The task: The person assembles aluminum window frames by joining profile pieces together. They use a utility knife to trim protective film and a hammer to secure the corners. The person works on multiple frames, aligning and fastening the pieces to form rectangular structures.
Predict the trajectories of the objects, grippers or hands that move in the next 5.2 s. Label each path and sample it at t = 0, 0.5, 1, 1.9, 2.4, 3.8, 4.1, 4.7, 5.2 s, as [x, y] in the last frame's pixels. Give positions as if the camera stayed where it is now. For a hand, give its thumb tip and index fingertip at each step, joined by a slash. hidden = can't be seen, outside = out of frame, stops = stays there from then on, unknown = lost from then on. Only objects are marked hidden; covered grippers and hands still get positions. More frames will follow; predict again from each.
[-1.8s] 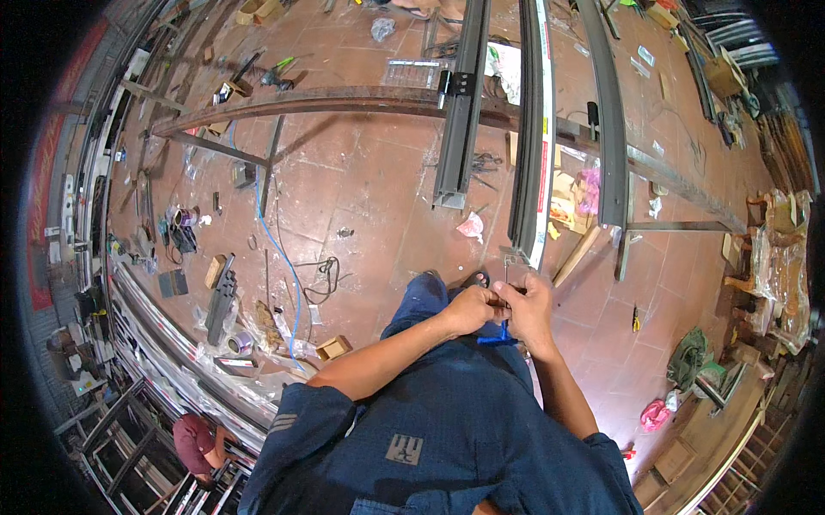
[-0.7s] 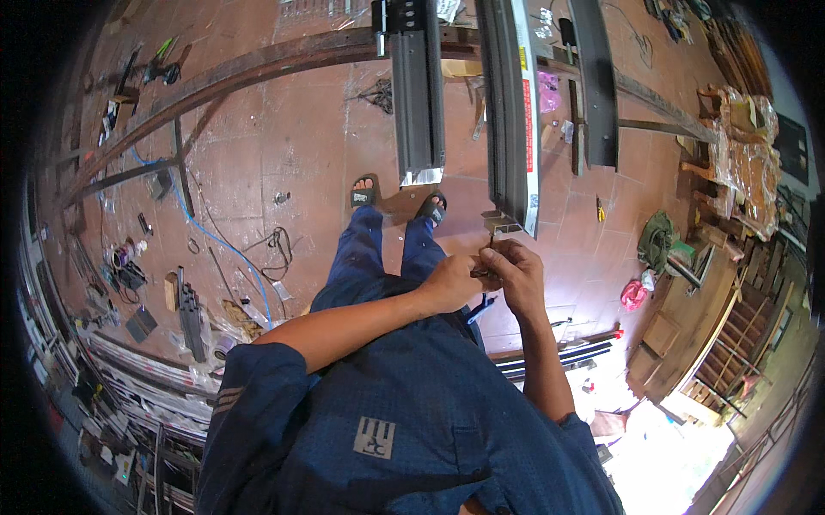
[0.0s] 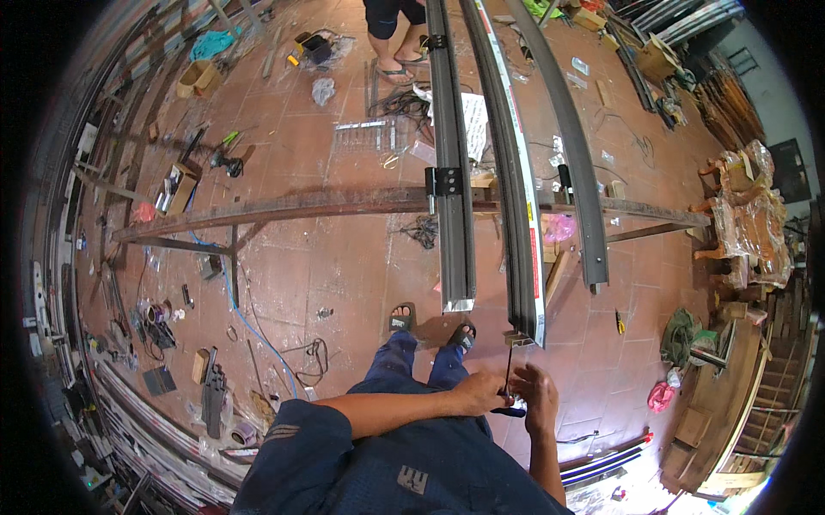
blue T-handle hex key: [507, 397] [497, 393] [501, 393] [510, 394] [510, 390] [501, 425] [504, 406] stops
dark aluminum profile with corner connector: [514, 161] [514, 161] [514, 161] [514, 161] [514, 161] [516, 237] [497, 220] [498, 219] [525, 217]
left hand: [510, 402]/[507, 391] [507, 390]/[494, 393] [510, 378]/[504, 382] [513, 376]/[509, 381] [497, 333]/[493, 329] [503, 364]/[498, 345] [506, 347]/[492, 325] [502, 341]/[488, 325] [509, 346]/[502, 337]
right hand: [542, 376]/[528, 365] [485, 414]/[509, 401] [497, 413]/[509, 392] [520, 401]/[501, 387] [522, 397]/[500, 388] [491, 445]/[504, 431] [500, 440]/[516, 433] [496, 428]/[511, 404] [524, 412]/[509, 399]

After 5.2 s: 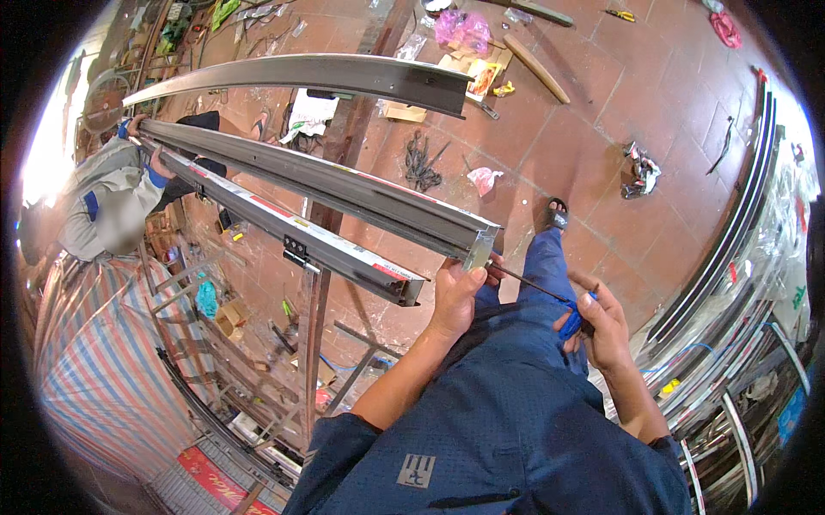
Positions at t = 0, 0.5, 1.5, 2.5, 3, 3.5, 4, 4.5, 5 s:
blue T-handle hex key: [565, 303] [565, 305] [544, 308] [538, 321] [548, 310] [546, 304] [649, 273] [662, 258] [678, 238]
dark aluminum profile with hinges: [290, 234] [290, 234] [290, 234] [290, 234] [290, 234] [290, 234] [275, 208] [241, 178] [237, 160]
dark aluminum profile with corner connector: [335, 187] [317, 179] [254, 173] stops
left hand: [479, 271]/[490, 243] [484, 265]/[488, 241] [507, 290]/[515, 283] [488, 292]/[495, 287] [490, 294]/[502, 288] [363, 301]/[395, 283] [382, 225]/[403, 214] [405, 221]/[415, 190] [419, 214]/[425, 205]
right hand: [586, 291]/[570, 279] [559, 330]/[578, 292] [562, 334]/[553, 298] [571, 349]/[561, 324] [566, 293]/[537, 295] [563, 294]/[535, 292] [662, 259]/[645, 258] [658, 234]/[655, 233] [638, 229]/[641, 222]

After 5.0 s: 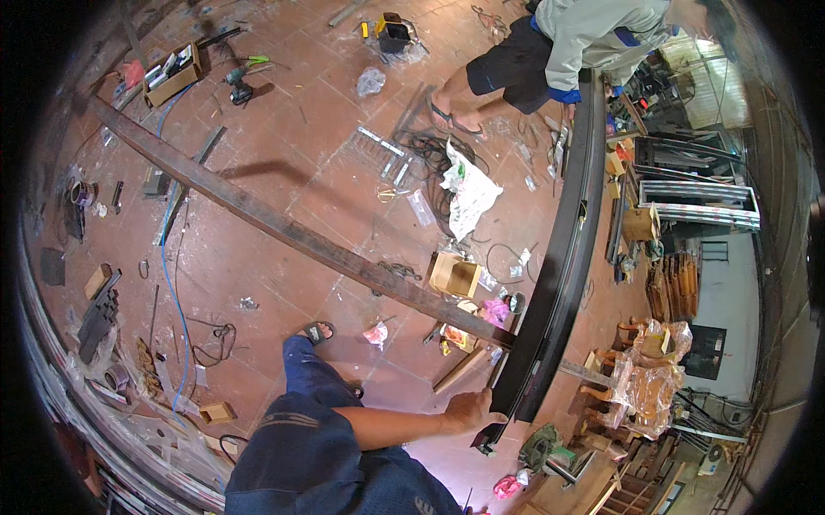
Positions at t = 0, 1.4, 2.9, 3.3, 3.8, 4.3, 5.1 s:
blue T-handle hex key: [468, 509] [390, 498] outside outside outside outside outside
dark aluminum profile with hinges: [557, 264] [567, 336] hidden hidden hidden hidden hidden
left hand: [508, 421]/[481, 398] [464, 459]/[461, 436] [446, 453]/[440, 443] [482, 474]/[476, 468] [420, 422]/[414, 416] [487, 503]/[484, 498] outside
right hand: [458, 490]/[455, 488] [386, 503]/[389, 496] outside outside outside outside outside

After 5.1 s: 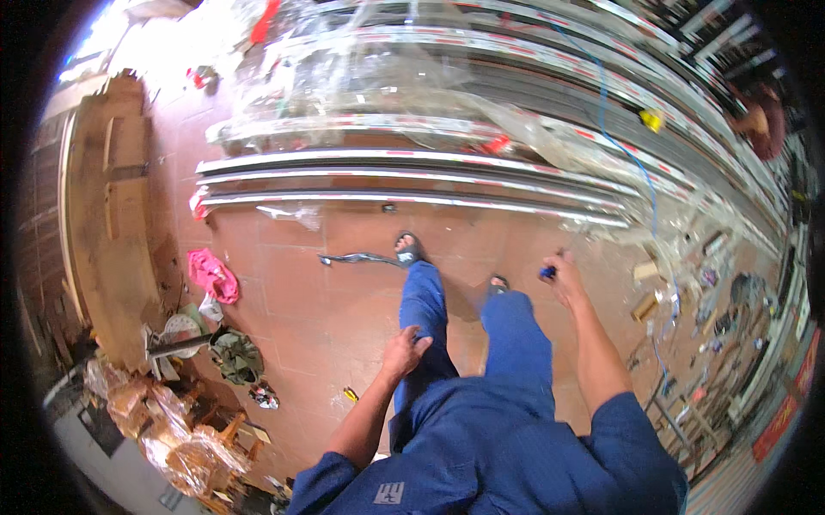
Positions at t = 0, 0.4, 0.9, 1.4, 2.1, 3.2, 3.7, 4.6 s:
blue T-handle hex key: [549, 272] [493, 217] hidden hidden hidden hidden hidden hidden
long aluminum profile with white film: [412, 198] [412, 198] [406, 207] [445, 218] [354, 251] outside outside outside
left hand: [430, 342]/[417, 329] [424, 305]/[410, 302] [433, 308]/[422, 307] [432, 305]/[420, 302] [348, 235]/[356, 239] outside outside [640, 431]/[625, 440]
right hand: [545, 254]/[547, 250] [484, 206]/[482, 205] [462, 214]/[464, 202] [461, 221]/[462, 213] [477, 317]/[480, 296] [481, 403]/[450, 402] outside outside

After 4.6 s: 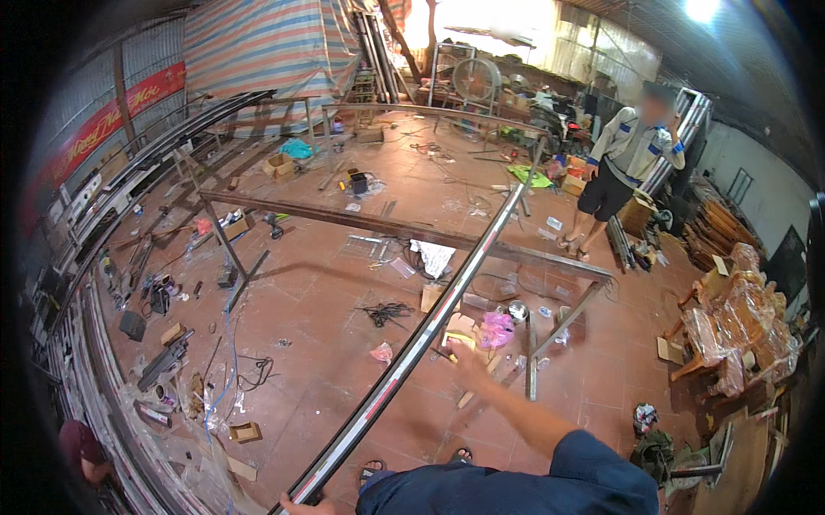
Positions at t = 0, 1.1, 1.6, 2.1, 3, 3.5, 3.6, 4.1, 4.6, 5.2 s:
blue T-handle hex key: hidden [490, 392] hidden hidden outside outside outside outside outside outside
long aluminum profile with white film: [419, 341] [443, 276] [474, 226] [494, 180] stops
left hand: [276, 497]/[291, 482] [413, 420]/[395, 388] [488, 259]/[478, 258] [498, 246]/[487, 233] outside outside outside outside outside unknown
right hand: [432, 364]/[426, 350] [481, 367]/[479, 378] outside outside outside outside outside outside outside outside

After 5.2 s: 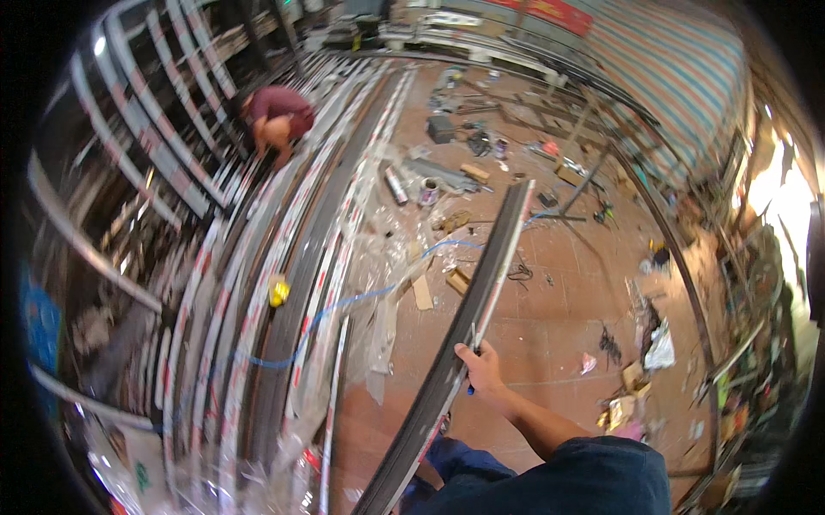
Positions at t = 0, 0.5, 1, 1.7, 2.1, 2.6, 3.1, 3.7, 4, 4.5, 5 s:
blue T-handle hex key: [473, 367] hidden hidden [579, 88] [567, 87] [571, 99] [579, 112] [566, 139] [558, 155] [557, 142] [525, 139]
long aluminum profile with white film: [451, 360] [488, 259] [534, 102] [560, 89] [572, 96] [583, 92] [599, 97] [617, 87] [625, 88] [625, 91] [608, 91]
left hand: [306, 486]/[320, 479] [282, 322]/[283, 292] [553, 68]/[527, 33] [507, 159]/[494, 150] [477, 140]/[468, 138] [503, 102]/[493, 102] [549, 100]/[539, 98] [587, 100]/[581, 98] stops
right hand: [457, 345]/[459, 350] [514, 255]/[525, 239] [548, 160]/[560, 142] [568, 78]/[572, 79] [565, 79]/[563, 83] [577, 91]/[571, 96] [583, 104]/[579, 111] [583, 136]/[578, 141] [564, 159]/[560, 156] [563, 144]/[558, 143] [530, 142]/[526, 143]

